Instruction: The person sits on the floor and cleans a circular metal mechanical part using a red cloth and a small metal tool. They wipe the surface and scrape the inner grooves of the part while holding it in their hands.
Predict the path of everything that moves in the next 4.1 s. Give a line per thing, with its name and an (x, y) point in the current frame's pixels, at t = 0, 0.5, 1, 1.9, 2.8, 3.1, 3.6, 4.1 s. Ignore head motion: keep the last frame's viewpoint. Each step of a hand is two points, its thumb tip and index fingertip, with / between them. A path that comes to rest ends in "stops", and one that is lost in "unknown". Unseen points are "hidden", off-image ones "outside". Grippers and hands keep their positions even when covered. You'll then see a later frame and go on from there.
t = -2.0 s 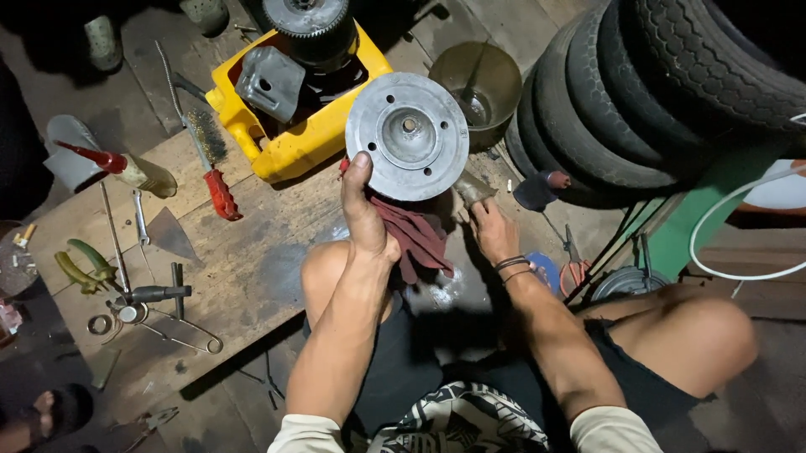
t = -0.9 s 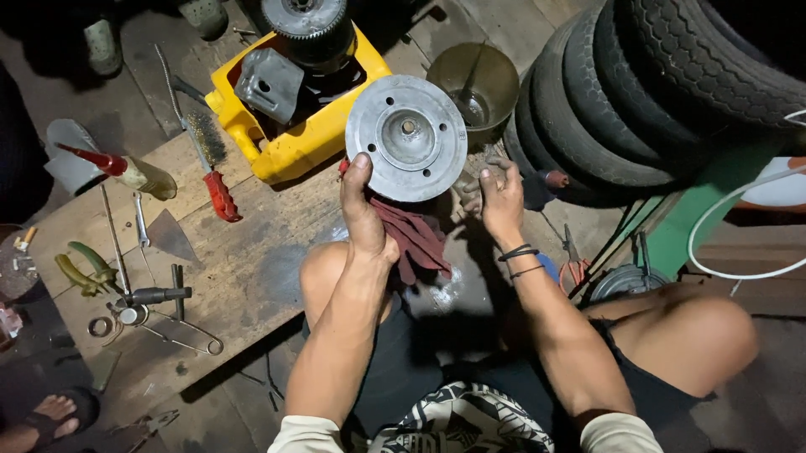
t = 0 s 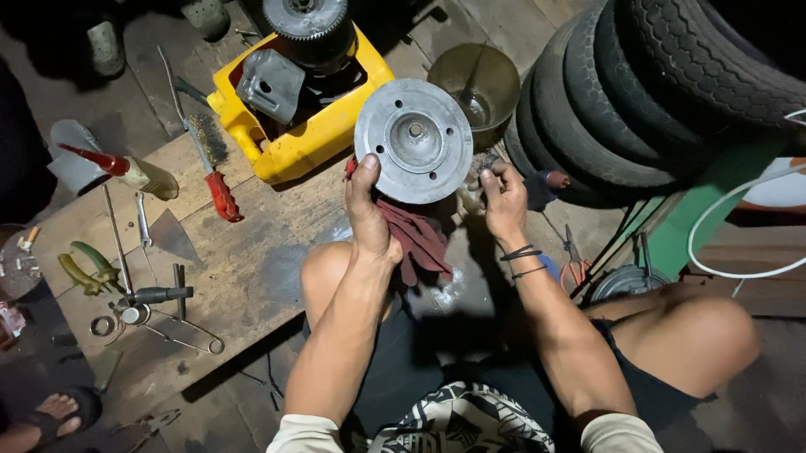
round finned metal cylinder head: (413, 141) (423, 144) (454, 147) (500, 150) (491, 163) (494, 167) (495, 171) (494, 173)
red cloth: (414, 238) (417, 239) (438, 234) (469, 222) (460, 240) (461, 244) stops
small metal wire brush: (487, 167) (488, 161) (522, 157) (547, 161) (552, 157) (546, 172) (539, 182) (537, 182)
left hand: (376, 148)/(386, 147) (390, 156)/(385, 142) (448, 179)/(407, 131) (491, 166)/(460, 128) (488, 179)/(454, 135) (489, 181)/(455, 139) stops
right hand: (492, 170)/(491, 173) (495, 159)/(493, 161) (528, 157)/(534, 157) (548, 168)/(565, 156) (560, 158)/(577, 159) (548, 178)/(569, 178) (541, 189)/(554, 186) (540, 190)/(562, 186)

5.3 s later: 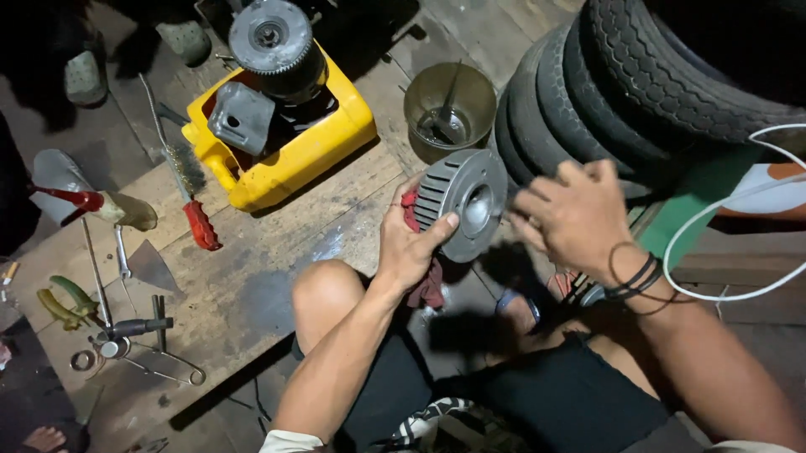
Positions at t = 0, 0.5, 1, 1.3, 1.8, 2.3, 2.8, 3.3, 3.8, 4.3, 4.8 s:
round finned metal cylinder head: (462, 205) (464, 206) (463, 203) (465, 207) (468, 209) (471, 211) (471, 213) stops
small metal wire brush: (508, 215) (511, 213) (511, 204) (507, 201) (519, 197) (524, 205) (518, 220) (515, 226) (516, 223) (524, 222) (527, 221)
left hand: (454, 216)/(425, 172) (457, 218)/(428, 172) (458, 219)/(427, 172) (456, 219)/(431, 175) (458, 218)/(435, 176) (459, 219)/(436, 179) (459, 220)/(438, 180) (459, 218)/(437, 179) (457, 218)/(438, 181) (424, 223)/(421, 210) (438, 207)/(437, 202)
right hand: (515, 220)/(532, 211) (517, 221)/(537, 216) (519, 211)/(535, 204) (513, 211)/(532, 204) (527, 204)/(548, 199) (530, 208)/(554, 205) (524, 228)/(543, 214) (522, 229)/(539, 225) (522, 224)/(540, 219) (529, 223)/(546, 220) (537, 227)/(551, 220)

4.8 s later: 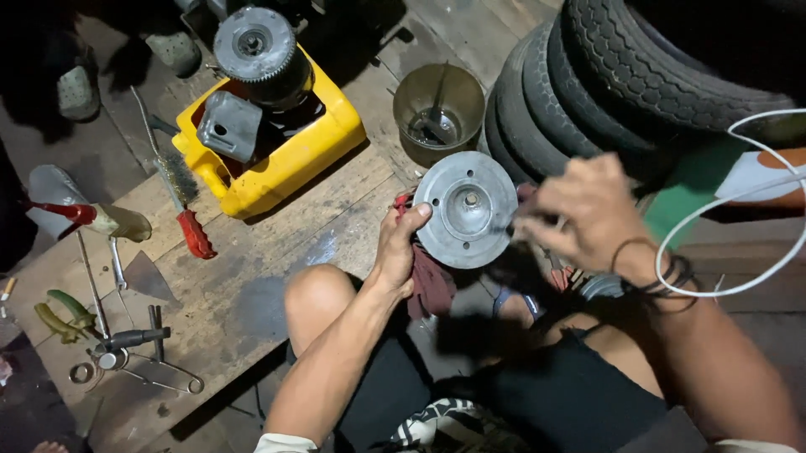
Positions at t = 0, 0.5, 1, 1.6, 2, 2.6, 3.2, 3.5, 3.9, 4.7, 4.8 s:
round finned metal cylinder head: (465, 210) (464, 210) (462, 208) (458, 205) (456, 204) (448, 199) (442, 198) stops
small metal wire brush: (515, 218) (513, 221) (514, 221) (537, 188) (525, 211) (538, 195) (513, 207) (510, 202) (518, 189) (549, 175) (549, 175)
left hand: (425, 207)/(425, 202) (427, 207)/(429, 201) (420, 208)/(406, 226) (418, 208)/(429, 216) (422, 199)/(418, 207) (410, 200)/(417, 196) (401, 223)/(393, 197) (413, 216)/(399, 182) (405, 213)/(395, 181) (381, 210)/(411, 183) (386, 210)/(414, 186)
right hand: (525, 223)/(538, 215) (523, 224)/(539, 219) (520, 226)/(531, 214) (542, 194)/(568, 185) (530, 217)/(552, 214) (545, 203)/(567, 198) (521, 214)/(530, 206) (525, 208)/(534, 200) (528, 197)/(538, 189) (560, 183)/(568, 177) (558, 184)/(568, 177)

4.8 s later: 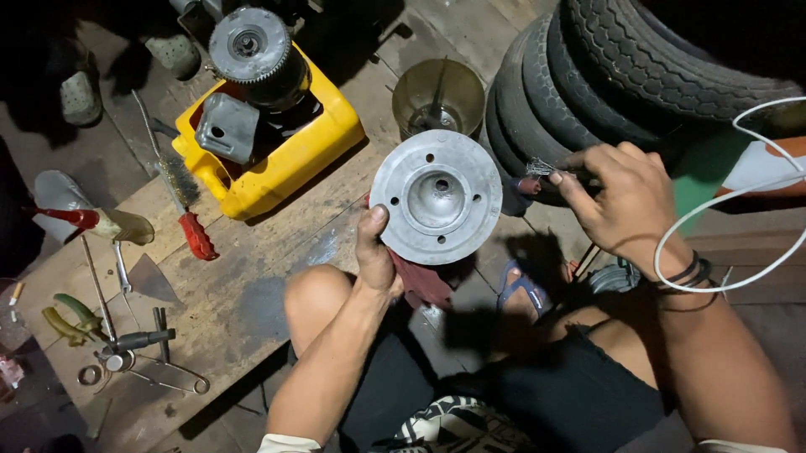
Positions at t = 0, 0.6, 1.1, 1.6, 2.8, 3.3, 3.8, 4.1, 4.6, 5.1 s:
round finned metal cylinder head: (436, 198) (445, 196) (439, 189) (454, 200) (448, 200) (451, 200) (448, 199) stops
small metal wire brush: (548, 170) (547, 171) (532, 168) (474, 192) (474, 192) (476, 190) (477, 195) (478, 213) (477, 205) (479, 190)
left hand: (382, 209)/(411, 184) (395, 205)/(425, 182) (401, 198)/(421, 195) (435, 212)/(421, 203) (434, 211)/(406, 182) (444, 208)/(411, 179) (443, 213)/(410, 183) stops
right hand: (557, 179)/(568, 172) (557, 182)/(571, 169) (544, 181)/(560, 170) (496, 205)/(505, 206) (505, 201)/(510, 215) (502, 197)/(515, 205) (503, 203)/(517, 218) (495, 222)/(510, 223) (490, 212)/(505, 220) (495, 202)/(516, 212)

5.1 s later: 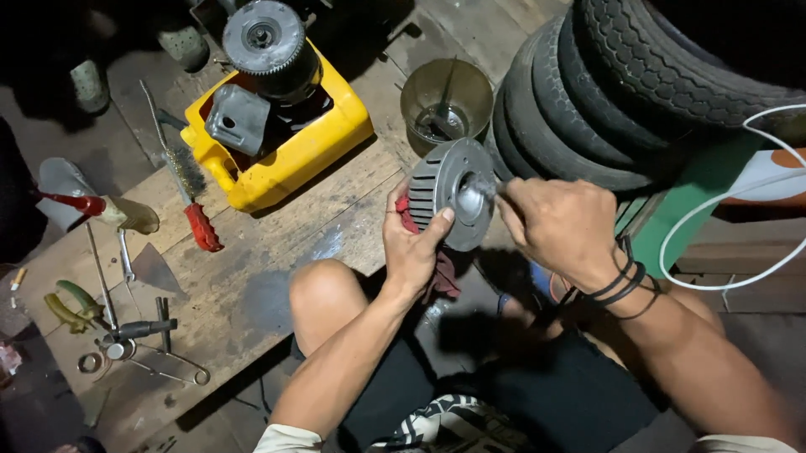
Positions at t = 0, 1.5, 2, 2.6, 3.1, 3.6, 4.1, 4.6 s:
small metal wire brush: (490, 189) (486, 190) (484, 191) (520, 166) (495, 199) (482, 194) (478, 199) (475, 201)
left hand: (451, 214)/(414, 178) (453, 216)/(411, 175) (449, 216)/(411, 177) (428, 191)/(425, 199) (447, 215)/(415, 181) (451, 219)/(418, 178) (448, 214)/(416, 178) (442, 211)/(410, 181)
right hand: (505, 201)/(525, 211) (502, 199)/(518, 203) (498, 202)/(513, 202) (530, 177)/(530, 159) (503, 202)/(518, 195) (501, 201)/(516, 211) (495, 209)/(511, 220) (492, 218)/(504, 218)

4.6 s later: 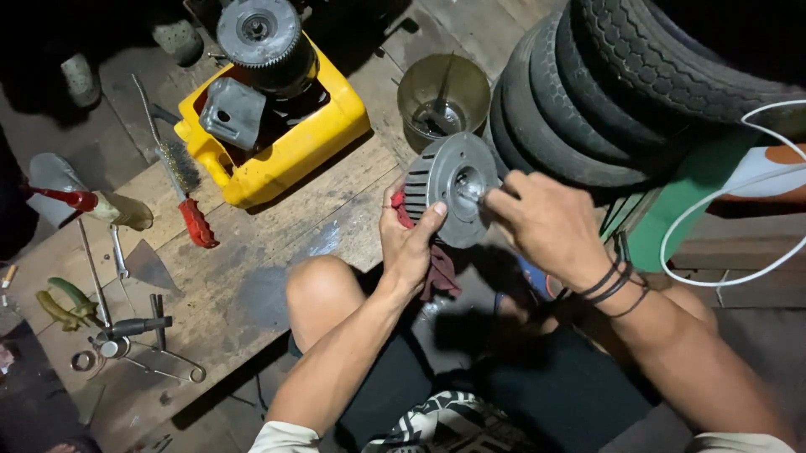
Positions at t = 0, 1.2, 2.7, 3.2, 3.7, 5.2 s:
small metal wire brush: (475, 196) (480, 199) (489, 192) (486, 192) (502, 189) (605, 122)
left hand: (442, 206)/(409, 175) (440, 204)/(413, 179) (447, 206)/(412, 177) (445, 202)/(420, 180) (447, 205)/(421, 182) (395, 192)/(439, 173)
right hand: (492, 213)/(504, 213) (496, 212)/(503, 216) (503, 203)/(516, 211) (507, 201)/(514, 206) (505, 194)/(525, 193) (606, 127)/(614, 113)

